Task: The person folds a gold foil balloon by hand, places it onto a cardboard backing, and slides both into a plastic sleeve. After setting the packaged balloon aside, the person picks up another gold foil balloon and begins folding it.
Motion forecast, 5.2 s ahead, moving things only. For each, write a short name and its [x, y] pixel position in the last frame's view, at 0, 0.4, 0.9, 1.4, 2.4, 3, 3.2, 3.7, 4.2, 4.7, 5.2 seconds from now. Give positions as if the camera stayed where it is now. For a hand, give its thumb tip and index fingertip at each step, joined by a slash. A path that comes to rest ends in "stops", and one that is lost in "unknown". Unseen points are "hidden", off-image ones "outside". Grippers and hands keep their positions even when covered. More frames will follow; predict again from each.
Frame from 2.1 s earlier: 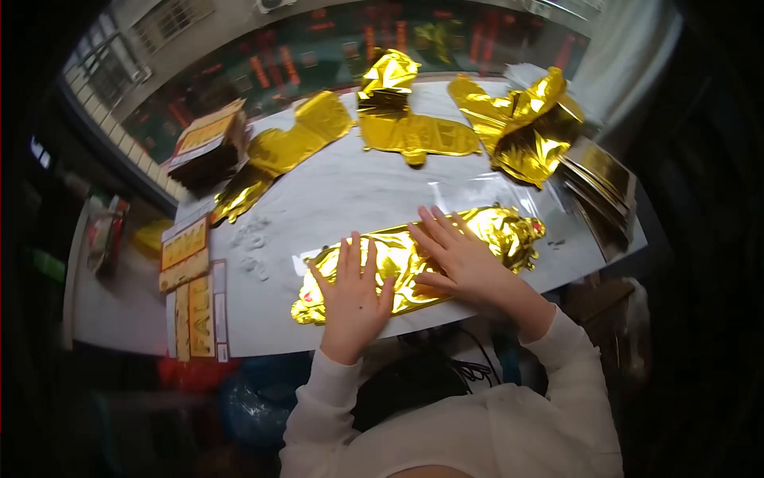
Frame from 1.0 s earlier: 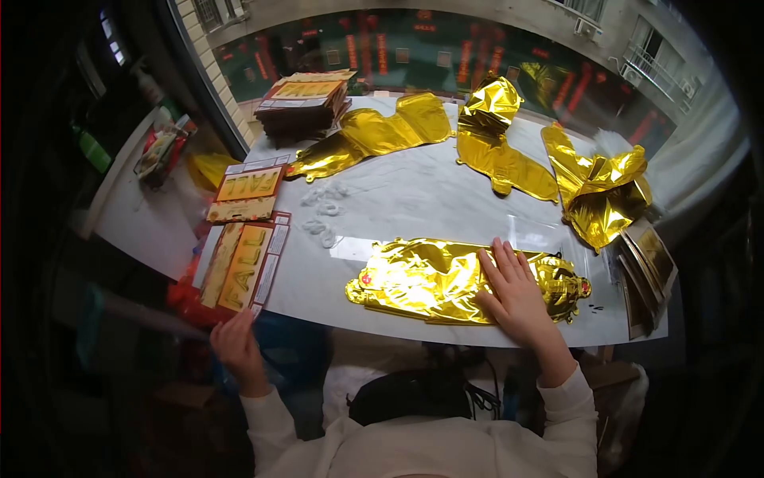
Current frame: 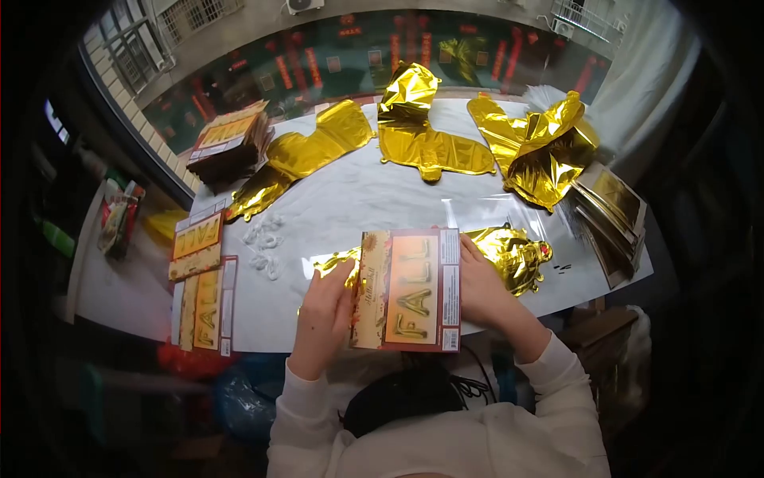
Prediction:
gold foil balloon: [495, 257] [504, 254] [353, 277] [399, 283] [417, 280] [415, 282] [414, 281] [410, 283] [422, 259] [484, 251] [486, 260]
FALL printed cardboard backing: [406, 290] [410, 287] [416, 275] [452, 266] [467, 268] [461, 270] [462, 268] [461, 268] [464, 268] [456, 224] [458, 223]
left hand: [344, 290]/[351, 266] [345, 295]/[354, 270] [346, 294]/[353, 275] [346, 294]/[353, 282] [343, 296]/[352, 281] [325, 290]/[325, 270] [309, 298]/[297, 286] [316, 302]/[304, 306] [388, 236]/[377, 224] [491, 285]/[501, 254] [456, 302]/[435, 248]
right hand: [432, 293]/[422, 252] [439, 287]/[432, 250] [450, 272]/[461, 223] [459, 296]/[449, 258] [479, 295]/[466, 262] [473, 295]/[462, 262] [474, 293]/[463, 262] [475, 293]/[464, 263] [474, 296]/[464, 265] [483, 307]/[477, 283] [480, 306]/[474, 287]

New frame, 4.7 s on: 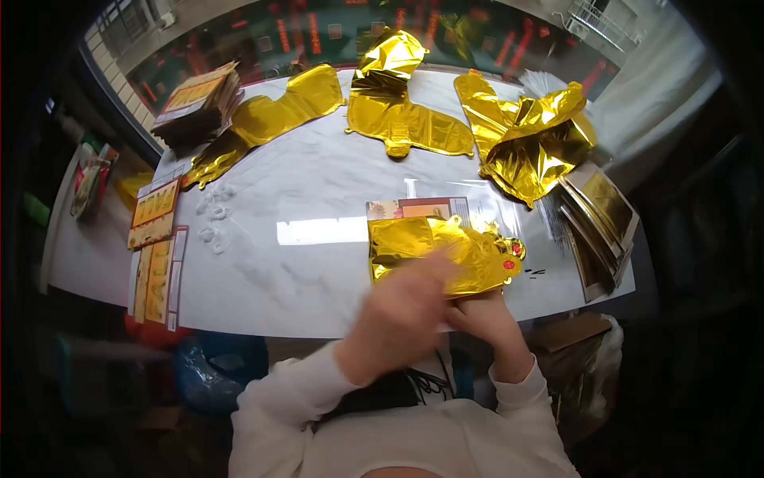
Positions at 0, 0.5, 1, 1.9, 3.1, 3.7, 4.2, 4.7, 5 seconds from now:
gold foil balloon: [436, 249] [444, 256] [393, 271] [334, 269] [330, 264] [418, 257] [432, 263] [438, 262] [442, 262]
FALL printed cardboard backing: [418, 209] [420, 208] [433, 219] [411, 267] [412, 266] [409, 213] [414, 213] [419, 213] [420, 341]
left hand: [440, 290]/[455, 255] [404, 299]/[384, 236] [347, 287]/[298, 247] [310, 284]/[309, 264] [307, 285]/[312, 265] [421, 305]/[410, 248] [381, 279]/[375, 236] [398, 279]/[384, 229] [397, 279]/[387, 230]
right hand: [438, 304]/[435, 277] [435, 304]/[431, 281] [428, 294]/[419, 265] [421, 296]/[405, 261] [416, 298]/[402, 263] [422, 305]/[413, 275] [419, 306]/[418, 282] [421, 311]/[421, 289] [430, 361]/[428, 316]

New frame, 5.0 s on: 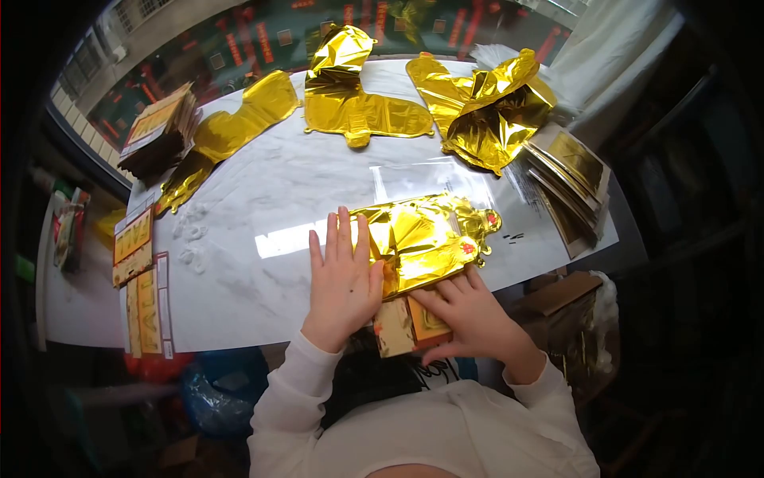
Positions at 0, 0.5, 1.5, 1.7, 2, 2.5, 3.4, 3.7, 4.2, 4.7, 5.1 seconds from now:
gold foil balloon: [418, 241] [416, 242] [396, 251] [392, 253] [384, 248] [386, 248] [388, 263] stops
FALL printed cardboard backing: [409, 323] [573, 267] [495, 212] stops
right hand: [423, 341]/[413, 296] [565, 308]/[576, 276] [483, 269]/[479, 218] [393, 264]/[379, 217] [386, 250]/[374, 210] [389, 269]/[386, 245] [389, 251]/[382, 244] [387, 253]/[376, 244] [383, 247]/[378, 241] [377, 255]/[376, 246] [383, 253]/[374, 247]

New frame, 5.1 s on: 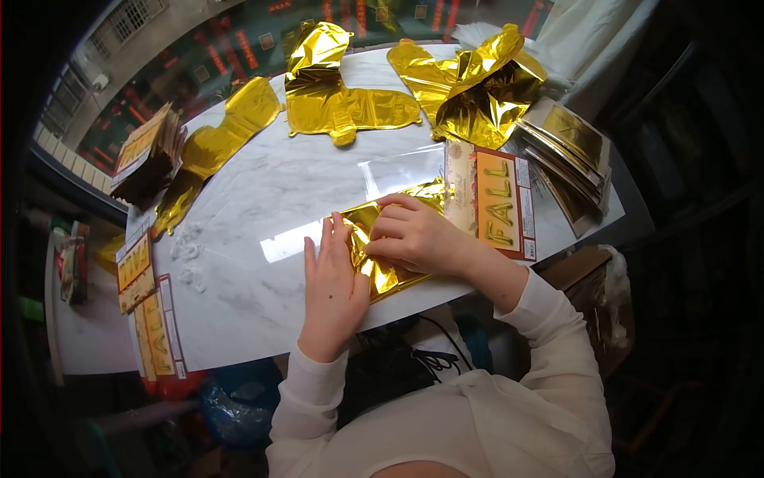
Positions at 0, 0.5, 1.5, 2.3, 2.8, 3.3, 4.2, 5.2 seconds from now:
gold foil balloon: [384, 268] [383, 266] [386, 264] [382, 263] [382, 261] [387, 255] [379, 242] [370, 243]
FALL printed cardboard backing: [489, 200] [489, 200] [489, 200] [489, 200] [489, 200] [489, 200] [489, 200] [401, 252]
right hand: [379, 252]/[370, 247] [382, 253]/[378, 245] [376, 250]/[375, 244] [387, 252]/[388, 250] [389, 254]/[382, 254] [380, 240]/[368, 223] [376, 282]/[369, 227] [440, 320]/[437, 316]

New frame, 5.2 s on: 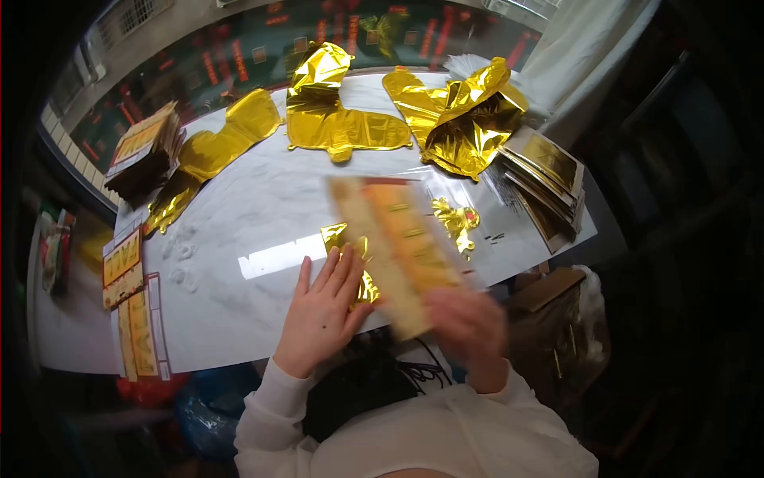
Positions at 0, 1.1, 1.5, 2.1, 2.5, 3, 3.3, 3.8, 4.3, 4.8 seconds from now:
gold foil balloon: [363, 253] [437, 221] [452, 222] [425, 212] [431, 233] [432, 236] [437, 235] [412, 248] [400, 264] [392, 262]
FALL printed cardboard backing: [400, 253] [358, 256] [366, 255] stops
left hand: [365, 304]/[355, 263] [340, 305]/[346, 281] [357, 255]/[364, 201] [383, 320]/[387, 239] [382, 323]/[388, 242] unknown
right hand: [432, 318]/[430, 313] [386, 291]/[381, 254] [386, 292]/[381, 255] [426, 252]/[424, 216] [427, 226]/[429, 196] [427, 221]/[432, 204] [427, 222]/[432, 209] [382, 227]/[389, 233] [387, 181]/[384, 212] [394, 248]/[381, 215]

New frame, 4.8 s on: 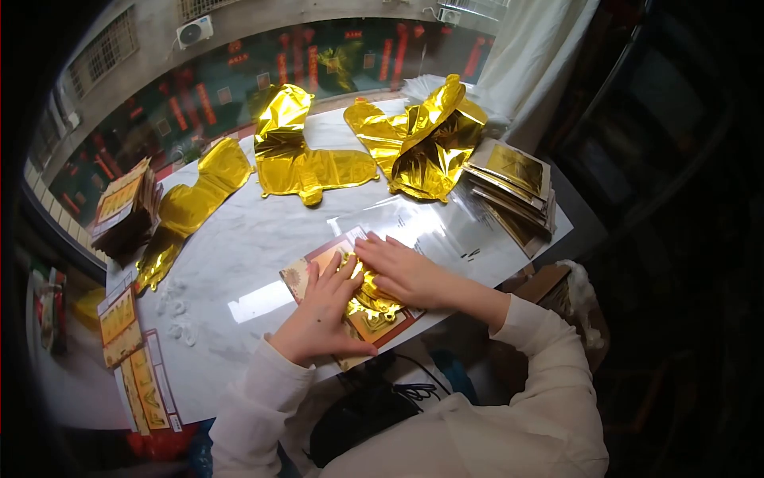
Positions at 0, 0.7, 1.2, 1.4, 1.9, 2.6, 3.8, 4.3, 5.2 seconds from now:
gold foil balloon: [372, 296] [358, 292] hidden hidden hidden [347, 301] [361, 294] [364, 326] [332, 368]
FALL printed cardboard backing: [351, 296] [333, 290] [362, 360] [312, 395] [247, 329] [272, 311] stops
left hand: [373, 353]/[360, 278] [381, 359]/[370, 315] [370, 419]/[377, 390] [292, 453]/[285, 434] [218, 383]/[194, 365] [360, 469]/[360, 439] [406, 351]/[385, 302] [345, 361]/[349, 344] [287, 354]/[295, 340]
right hand: [375, 281]/[358, 252] [367, 297]/[355, 252] unknown

